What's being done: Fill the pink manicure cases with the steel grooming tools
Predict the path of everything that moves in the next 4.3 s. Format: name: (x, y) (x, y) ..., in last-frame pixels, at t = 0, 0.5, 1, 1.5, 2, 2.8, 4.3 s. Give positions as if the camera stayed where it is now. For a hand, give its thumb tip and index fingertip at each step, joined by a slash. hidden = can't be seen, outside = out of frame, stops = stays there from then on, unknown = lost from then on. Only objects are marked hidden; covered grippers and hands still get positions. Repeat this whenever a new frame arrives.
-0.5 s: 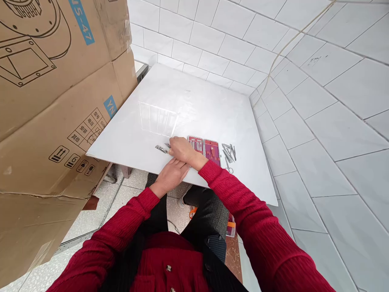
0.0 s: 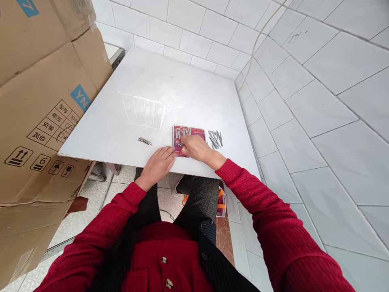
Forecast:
steel nail clipper: (179, 144) (183, 150) (180, 152) hidden hidden (183, 149) (183, 149)
steel nail clipper: (145, 141) (145, 141) (145, 141) (145, 141) (143, 141) (180, 143) (179, 150)
left hand: (174, 160)/(178, 155) (174, 160)/(178, 155) (175, 160)/(178, 152) (173, 160)/(176, 158) (172, 161)/(174, 160) (173, 160)/(178, 154) (179, 155)/(179, 147)
right hand: (185, 147)/(183, 144) (189, 152)/(187, 154) (181, 155)/(181, 156) (155, 142)/(156, 143) (147, 143)/(147, 141) (183, 143)/(182, 141) (180, 151)/(177, 146)

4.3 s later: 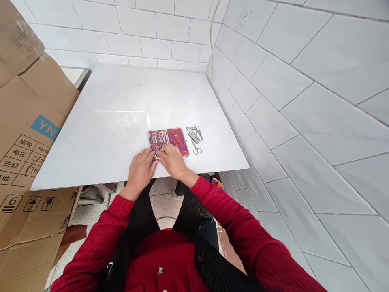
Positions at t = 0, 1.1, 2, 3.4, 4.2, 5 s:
steel nail clipper: (156, 157) (168, 153) stops
slim steel manicure pick: hidden hidden (196, 129) (196, 133) (182, 132) (181, 136)
left hand: (157, 161)/(157, 153) (160, 160)/(157, 152) (159, 160)/(157, 152) (156, 128)/(159, 128) (171, 140)/(174, 141) (171, 140)/(174, 142)
right hand: (158, 158)/(155, 153) (179, 143)/(174, 141) (199, 129)/(201, 132) (197, 137)/(199, 138) (180, 134)/(178, 125) (183, 133)/(178, 131)

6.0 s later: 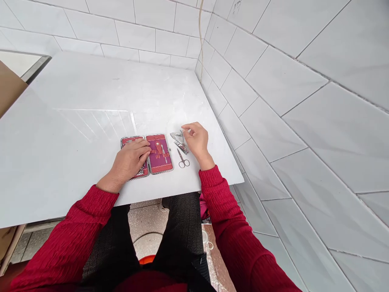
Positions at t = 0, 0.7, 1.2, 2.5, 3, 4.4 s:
short steel manicure tool: (182, 135) (183, 136) (166, 141) (161, 145) (162, 145) (164, 148)
right hand: (185, 132)/(180, 130) (187, 141)/(186, 144) (162, 139)/(163, 134) (163, 143)/(159, 140) (165, 141)/(160, 144) (190, 133)/(188, 137)

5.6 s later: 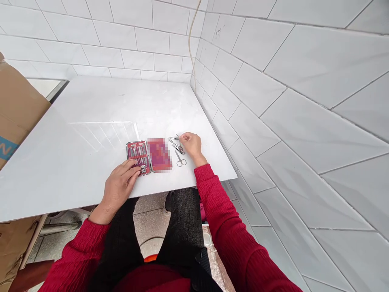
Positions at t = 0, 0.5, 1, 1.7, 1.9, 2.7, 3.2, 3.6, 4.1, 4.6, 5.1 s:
flat steel nail file: (185, 143) (185, 143) (183, 140) (171, 138) (162, 145) (163, 146) (164, 151) stops
left hand: (138, 173)/(141, 170) (138, 175)/(140, 169) (138, 175)/(140, 169) (138, 175)/(141, 170) (138, 176)/(141, 170) (139, 176)/(141, 169) (138, 175)/(140, 169) (141, 177)/(141, 170) (135, 179)/(136, 176) stops
right hand: (180, 138)/(180, 142) (188, 142)/(187, 145) (185, 142)/(186, 143) (172, 138)/(174, 140) (161, 143)/(164, 144) (159, 144)/(161, 140) (163, 144)/(161, 148) (164, 145)/(161, 146) (170, 162)/(168, 159) (168, 157)/(168, 157) (166, 146)/(165, 150)

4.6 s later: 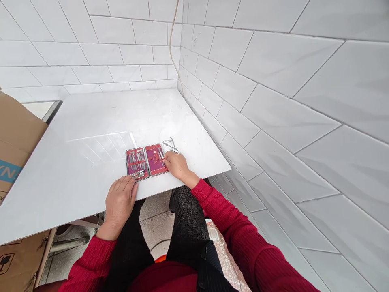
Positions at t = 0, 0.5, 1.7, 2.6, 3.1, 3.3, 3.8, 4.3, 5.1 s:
left hand: (137, 185)/(137, 180) (137, 186)/(138, 181) (135, 186)/(137, 182) (134, 149)/(136, 154) stops
right hand: (165, 160)/(165, 159) (162, 149)/(161, 153) (162, 152)/(162, 157) (161, 148)/(160, 152) (159, 148)/(159, 150) (158, 148)/(158, 147) (161, 149)/(161, 150) (170, 143)/(170, 146) (180, 146)/(181, 149)

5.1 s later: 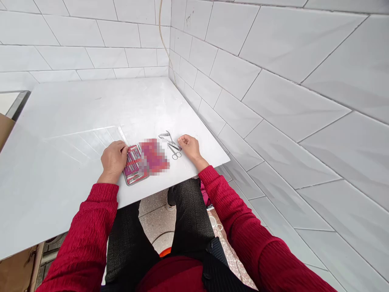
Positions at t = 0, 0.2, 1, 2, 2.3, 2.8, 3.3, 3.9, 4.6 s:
steel cuticle nipper: (165, 136) (165, 136) (165, 136) (165, 136) (165, 136) (163, 138) (165, 137) (152, 139) (149, 143)
left hand: (126, 146)/(129, 151) (126, 147)/(129, 152) (126, 147)/(127, 154) (126, 148)/(127, 155) (126, 148)/(127, 155) (126, 148)/(128, 155) (132, 149)/(135, 150) (149, 150)/(152, 151) (151, 148)/(151, 150)
right hand: (178, 140)/(179, 144) (176, 142)/(177, 145) (176, 147)/(178, 149) (176, 149)/(176, 150) (176, 149)/(176, 150) (171, 135)/(169, 136) (170, 138)/(170, 139) (154, 134)/(150, 127) (150, 140)/(146, 133)

